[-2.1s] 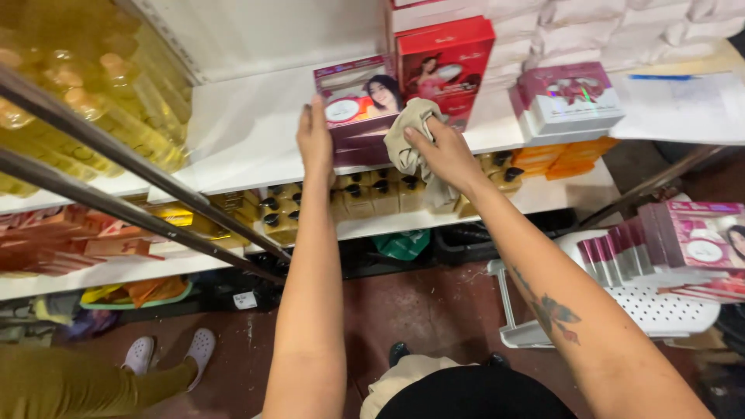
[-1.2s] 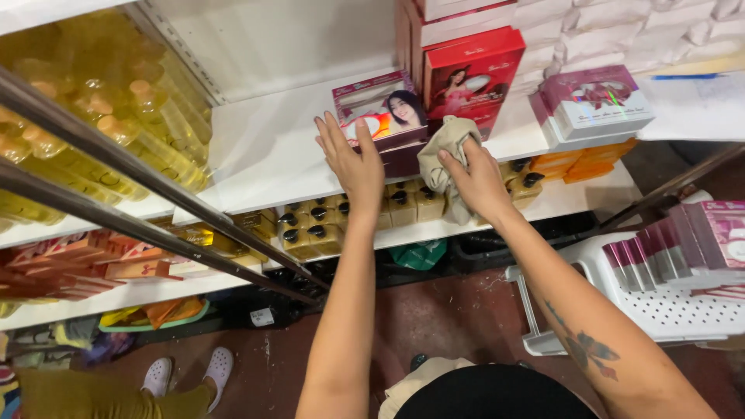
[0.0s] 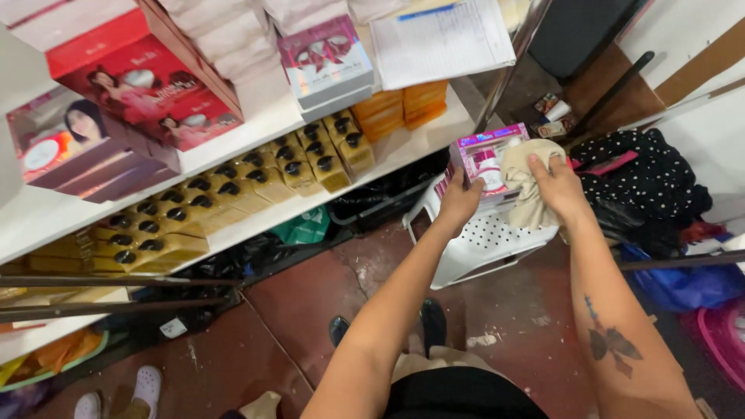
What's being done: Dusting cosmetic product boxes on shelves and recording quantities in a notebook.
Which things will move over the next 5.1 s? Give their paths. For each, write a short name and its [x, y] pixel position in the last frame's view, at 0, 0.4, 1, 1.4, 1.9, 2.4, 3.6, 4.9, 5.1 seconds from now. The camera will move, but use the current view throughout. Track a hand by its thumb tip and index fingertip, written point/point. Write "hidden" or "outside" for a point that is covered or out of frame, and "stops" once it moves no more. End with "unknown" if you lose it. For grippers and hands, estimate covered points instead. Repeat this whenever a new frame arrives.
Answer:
beige dusting cloth: [530, 177] [511, 177] [359, 180] [291, 200] [293, 192] [318, 195] [272, 197] [134, 186] [130, 177]
purple cosmetic box with woman's portrait: [495, 161] [478, 164] [351, 183] [316, 182] [321, 225] [306, 207] [335, 182] [73, 114] [74, 107]
left hand: [481, 180]/[459, 166] [450, 170]/[443, 169] [303, 184]/[325, 175] [273, 192]/[303, 183] [277, 209]/[298, 201] [256, 204]/[284, 198] [266, 196]/[292, 191] [1, 128]/[12, 115] [15, 117]/[30, 107]
right hand: [533, 158]/[548, 159] [512, 158]/[523, 163] [357, 190]/[364, 172] [284, 233]/[280, 208] [268, 211]/[285, 188] [293, 187]/[314, 167] [252, 206]/[273, 191] [91, 154]/[125, 142] [95, 151]/[126, 137]

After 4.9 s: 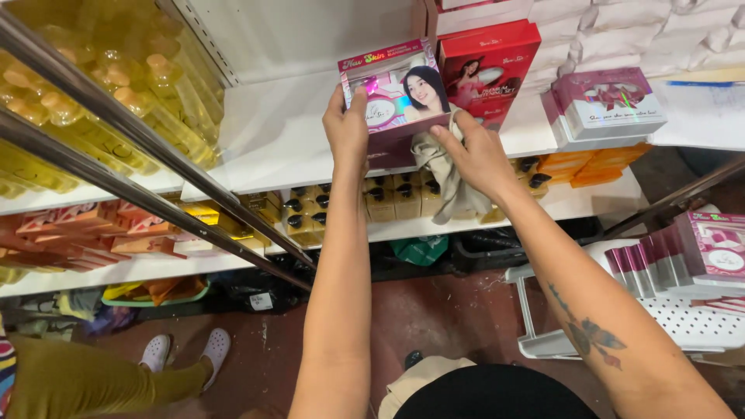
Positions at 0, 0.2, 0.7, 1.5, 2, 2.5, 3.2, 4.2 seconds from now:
beige dusting cloth: [445, 169] [443, 159] [461, 180] [445, 183] [448, 198] [447, 199] [521, 202] outside
purple cosmetic box with woman's portrait: [719, 247] [719, 247] [719, 247] [719, 247] [719, 247] [719, 247] [719, 247] [692, 256]
stack of purple cosmetic boxes: [393, 151] [393, 151] [393, 151] [401, 147] [403, 147] [408, 149] [417, 149] [417, 149]
left hand: [359, 88]/[359, 79] [354, 81]/[355, 76] [363, 88]/[341, 80] [360, 96]/[352, 87] [381, 144]/[357, 128] [378, 166]/[362, 128] [471, 212]/[432, 182] [713, 262]/[683, 240]
right hand: [435, 130]/[450, 128] [436, 128]/[451, 123] [444, 139]/[459, 109] [429, 134]/[444, 116] [436, 155]/[445, 134] [437, 154]/[447, 140] [533, 192]/[552, 176] outside

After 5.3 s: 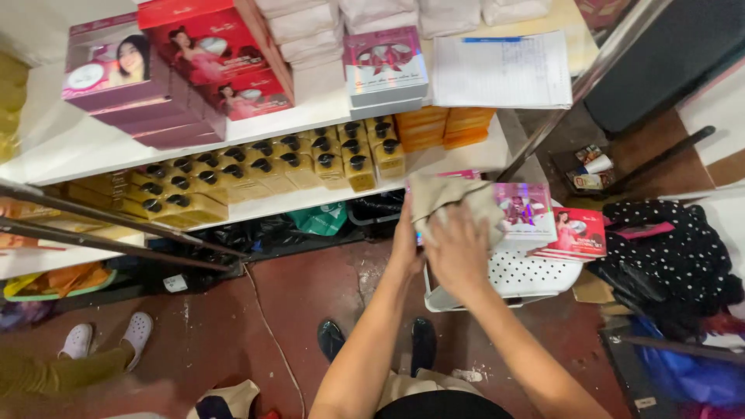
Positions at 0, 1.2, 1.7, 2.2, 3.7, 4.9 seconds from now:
beige dusting cloth: [454, 204] [350, 191] [371, 238] [359, 178] [216, 138] [175, 129]
purple cosmetic box with woman's portrait: [445, 200] [300, 207] [311, 204] [311, 200] [70, 37] outside
left hand: [408, 198]/[434, 196] [290, 193]/[315, 191] [309, 188]/[325, 188] [292, 184]/[310, 187] [51, 15]/[108, 37] [20, 19]/[116, 46]
right hand: [426, 241]/[434, 216] [341, 173]/[357, 155] [371, 181]/[353, 186] [333, 192]/[358, 178] [186, 86]/[213, 98] [119, 44]/[149, 85]

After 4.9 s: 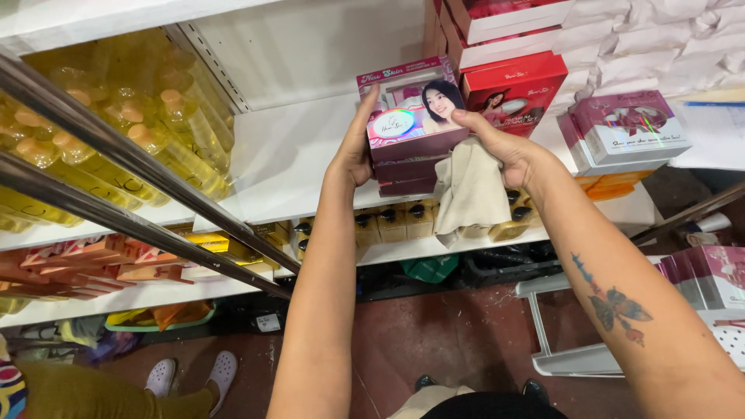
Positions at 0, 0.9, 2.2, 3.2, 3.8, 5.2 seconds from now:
beige dusting cloth: [470, 189] [440, 175] [441, 220] [440, 212] [437, 184] [371, 229]
purple cosmetic box with woman's portrait: [413, 163] [413, 163] [413, 163] [413, 163] [413, 163] [310, 140]
purple cosmetic box with woman's portrait: [413, 107] [393, 97] [393, 176] [318, 145] [328, 135] [305, 112]
left hand: [372, 88]/[399, 107] [353, 82]/[356, 108] [375, 186]/[354, 170] [301, 160]/[282, 144] [312, 159]/[280, 127] [304, 156]/[276, 134]
right hand: [456, 112]/[437, 145] [434, 101]/[417, 131] [418, 195]/[442, 145] [443, 153]/[454, 168] [426, 108]/[452, 90] [366, 179]/[370, 158]

